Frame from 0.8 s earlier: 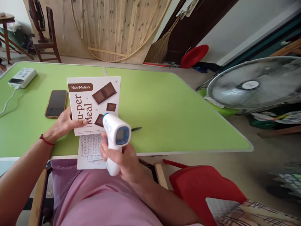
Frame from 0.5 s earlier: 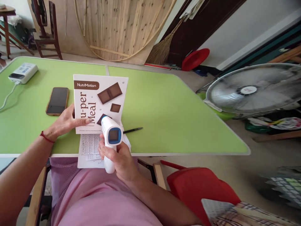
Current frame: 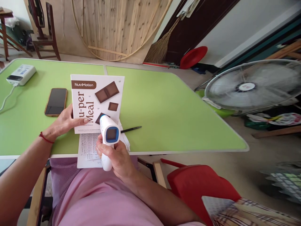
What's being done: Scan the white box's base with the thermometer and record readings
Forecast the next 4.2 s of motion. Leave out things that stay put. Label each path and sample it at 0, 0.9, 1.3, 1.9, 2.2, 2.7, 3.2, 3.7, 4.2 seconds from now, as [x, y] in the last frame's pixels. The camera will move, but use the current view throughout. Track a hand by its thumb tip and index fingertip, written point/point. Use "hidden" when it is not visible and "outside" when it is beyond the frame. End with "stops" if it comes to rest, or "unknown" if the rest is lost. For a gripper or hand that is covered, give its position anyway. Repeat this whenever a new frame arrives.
white NutriMotion meal box: [96, 103] [96, 103] [96, 103] [87, 90] [91, 94] [91, 91] stops
white and blue infrared thermometer: [109, 138] [109, 138] [111, 137] [133, 109] [124, 113] [127, 113] stops
black pen: [131, 129] [131, 129] [131, 129] [131, 129] [131, 129] [131, 129] [151, 130] [136, 130] [135, 132]
left hand: [90, 121]/[88, 111] [89, 121]/[86, 109] [88, 121]/[86, 109] [83, 114]/[76, 99] [84, 115]/[78, 103] [76, 125]/[70, 124] [108, 145]/[110, 142] stops
right hand: [98, 145]/[99, 146] [97, 144]/[99, 146] [100, 143]/[100, 141] [128, 118]/[129, 105] [123, 117]/[121, 109] [130, 126]/[127, 126] [132, 124]/[132, 124] [119, 128]/[121, 131] [118, 129]/[120, 132]

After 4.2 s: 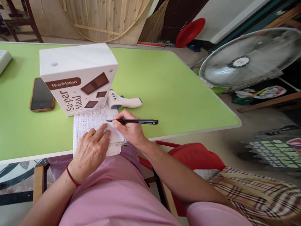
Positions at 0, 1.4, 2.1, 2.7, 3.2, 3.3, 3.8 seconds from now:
black pen: [133, 121] [135, 120] [137, 120] [137, 120] [134, 120] [135, 120] [135, 127]
right hand: [114, 120]/[117, 122] [116, 119]/[117, 121] [118, 118]/[119, 120] [118, 119]/[120, 121] [116, 118]/[118, 121] [116, 118]/[118, 121] [123, 116]/[120, 116]

